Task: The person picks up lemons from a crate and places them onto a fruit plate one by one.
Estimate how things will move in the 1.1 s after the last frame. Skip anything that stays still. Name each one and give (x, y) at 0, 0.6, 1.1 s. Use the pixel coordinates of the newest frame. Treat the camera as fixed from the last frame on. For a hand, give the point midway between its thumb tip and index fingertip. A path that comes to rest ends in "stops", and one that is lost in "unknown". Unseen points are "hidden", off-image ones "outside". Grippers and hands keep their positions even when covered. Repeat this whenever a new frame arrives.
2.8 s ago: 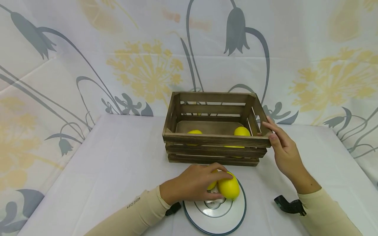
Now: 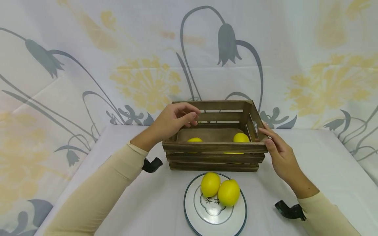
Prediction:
left hand: (201, 115) (198, 115) (214, 104)

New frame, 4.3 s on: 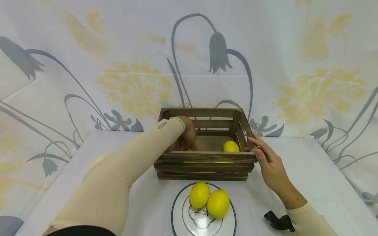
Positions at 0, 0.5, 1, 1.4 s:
yellow lemon: (190, 149) (189, 155) (189, 161) (193, 146)

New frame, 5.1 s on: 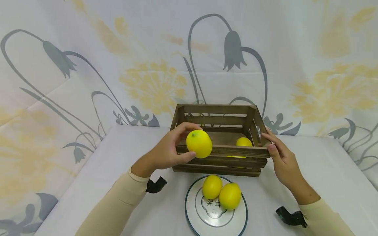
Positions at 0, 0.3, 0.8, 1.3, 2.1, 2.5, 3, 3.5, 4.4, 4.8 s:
yellow lemon: (199, 144) (201, 158) (201, 169) (201, 184) (198, 190) (198, 192) (198, 193) (199, 192) stops
left hand: (201, 142) (203, 156) (205, 165) (206, 179) (203, 187) (203, 188) (203, 188) (204, 188) (206, 183) (206, 182)

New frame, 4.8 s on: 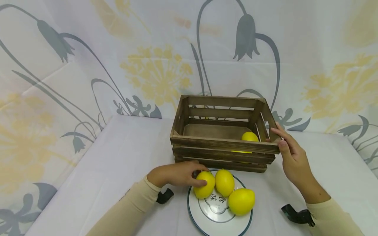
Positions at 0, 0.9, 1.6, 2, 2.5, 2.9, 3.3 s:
left hand: (210, 178) (210, 172) (216, 163) (227, 155) (239, 138) (256, 113) (265, 99)

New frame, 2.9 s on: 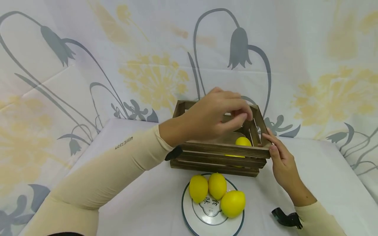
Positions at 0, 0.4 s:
left hand: (247, 118) (255, 105)

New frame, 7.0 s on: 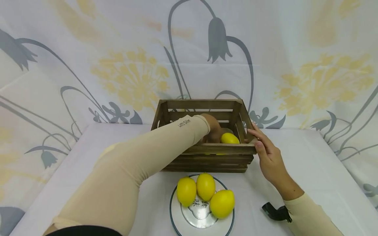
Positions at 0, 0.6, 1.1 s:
yellow lemon: (221, 153) (214, 138) (213, 119)
left hand: (215, 145) (213, 140) (211, 123)

